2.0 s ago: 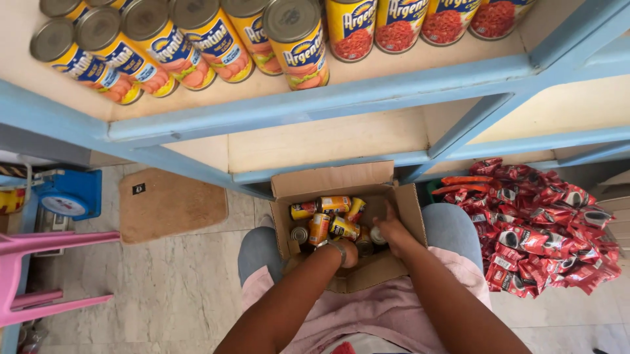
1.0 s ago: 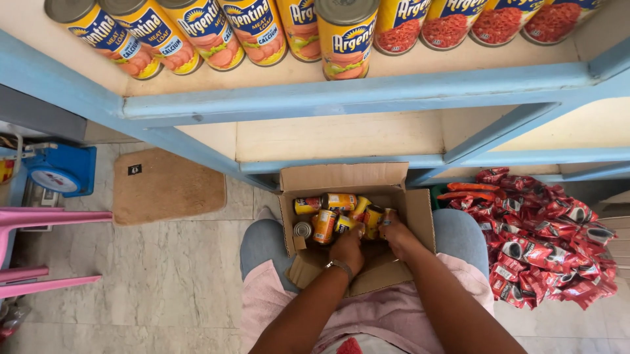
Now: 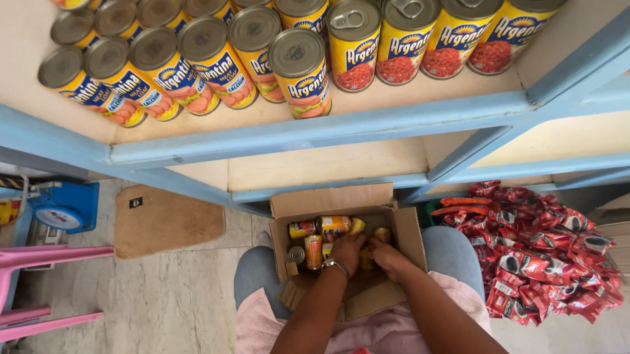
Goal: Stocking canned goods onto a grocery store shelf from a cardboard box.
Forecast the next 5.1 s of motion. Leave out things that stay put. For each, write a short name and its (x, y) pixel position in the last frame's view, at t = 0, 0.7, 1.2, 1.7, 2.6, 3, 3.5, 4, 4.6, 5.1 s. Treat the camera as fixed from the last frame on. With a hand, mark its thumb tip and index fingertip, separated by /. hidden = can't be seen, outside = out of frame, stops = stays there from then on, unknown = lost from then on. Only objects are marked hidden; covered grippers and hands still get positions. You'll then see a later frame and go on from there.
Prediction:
yellow Argentina meat loaf can: hidden hidden (343, 251) (339, 253) (348, 252) (355, 270) (364, 277) (372, 259) (397, 141) outside
left hand: (360, 252)/(364, 237) (361, 265)/(357, 247) (334, 249)/(324, 245) (327, 255)/(323, 260) (336, 263)/(333, 259) (343, 271)/(340, 268) (348, 278)/(344, 271) (357, 275)/(361, 259) (376, 158)/(381, 132) outside
right hand: (366, 252)/(362, 242) (366, 251)/(358, 246) (358, 250)/(358, 240) (355, 246)/(352, 243) (362, 249)/(359, 249) (367, 271)/(361, 253) (386, 279)/(380, 266) (387, 255)/(383, 241) (400, 149)/(399, 106) (340, 28)/outside

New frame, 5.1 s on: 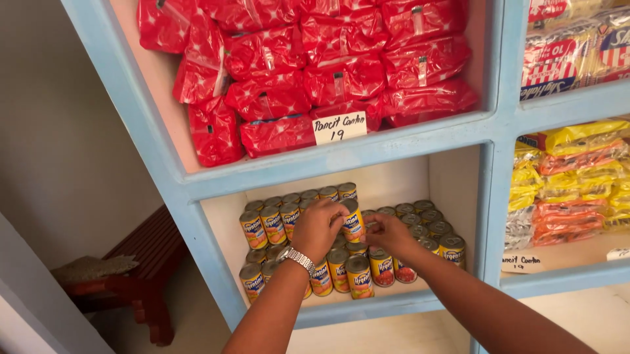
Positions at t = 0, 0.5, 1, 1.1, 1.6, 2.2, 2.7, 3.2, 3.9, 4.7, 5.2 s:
yellow Argentina meat loaf can: (352, 221) (340, 218) (338, 210) stops
left hand: (343, 219)/(344, 215) (334, 211)/(334, 207) (334, 203)/(335, 199) (334, 204)/(334, 200) (327, 219)/(341, 200) outside outside outside outside outside outside
right hand: (362, 238)/(361, 224) (346, 234)/(353, 227) (343, 227)/(351, 222) (343, 226)/(351, 221) (368, 230)/(366, 212) outside outside outside outside outside outside

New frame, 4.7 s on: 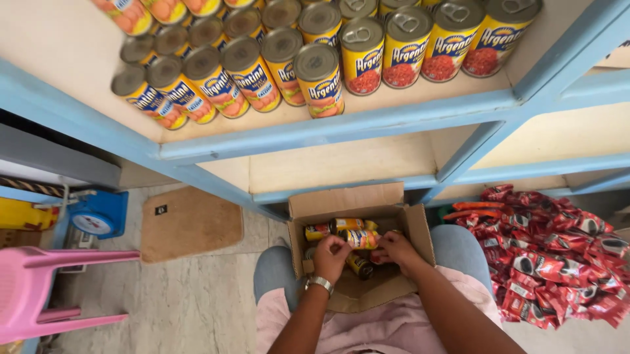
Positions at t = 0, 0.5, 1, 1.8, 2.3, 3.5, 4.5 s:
yellow Argentina meat loaf can: (361, 239) (366, 254) (372, 263) (379, 237) (384, 220) outside outside
left hand: (351, 243)/(344, 247) (348, 254)/(339, 258) (365, 259)/(354, 252) unknown

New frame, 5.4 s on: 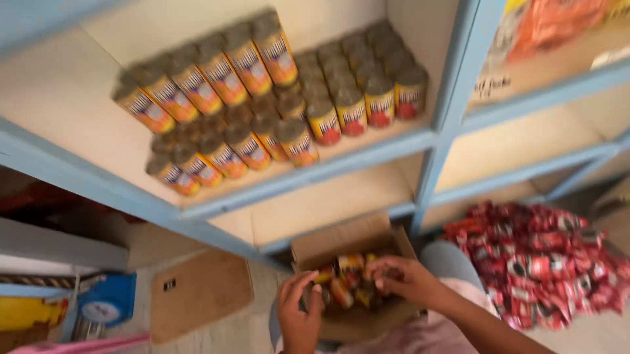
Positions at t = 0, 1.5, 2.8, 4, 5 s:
left hand: (315, 286)/(315, 275) (359, 311)/(349, 303) (344, 284)/(344, 285) (344, 286)/(344, 283) unknown
right hand: (380, 284)/(371, 271) (377, 296)/(376, 292) (366, 283)/(368, 287) (367, 290)/(362, 286) unknown

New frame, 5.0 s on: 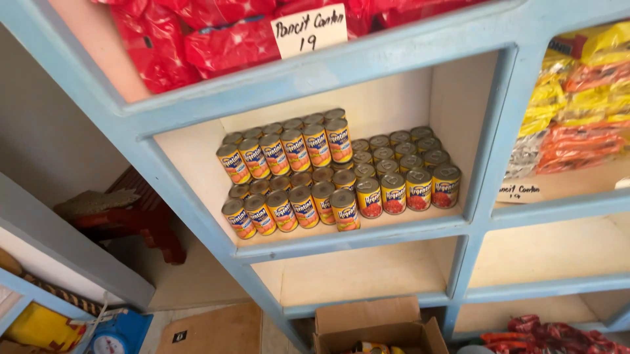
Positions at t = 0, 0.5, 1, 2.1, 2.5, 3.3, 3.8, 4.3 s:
Argentina corned beef can: hidden hidden (406, 275) (381, 147) (377, 138) (375, 127) (375, 130) (378, 124)

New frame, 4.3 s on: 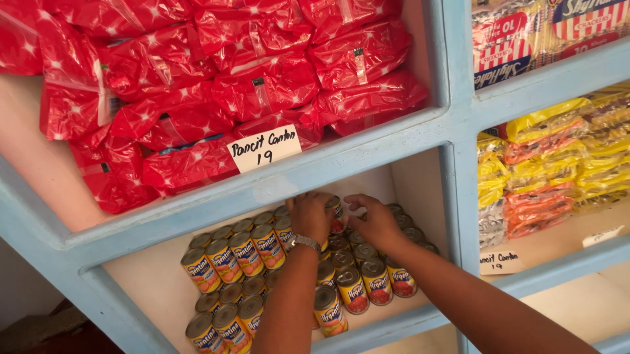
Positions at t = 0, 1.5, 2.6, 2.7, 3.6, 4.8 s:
Argentina corned beef can: (336, 215) hidden hidden hidden hidden (321, 225)
left hand: (331, 210)/(332, 199) outside outside outside outside outside
right hand: (349, 221)/(350, 200) outside outside outside outside outside

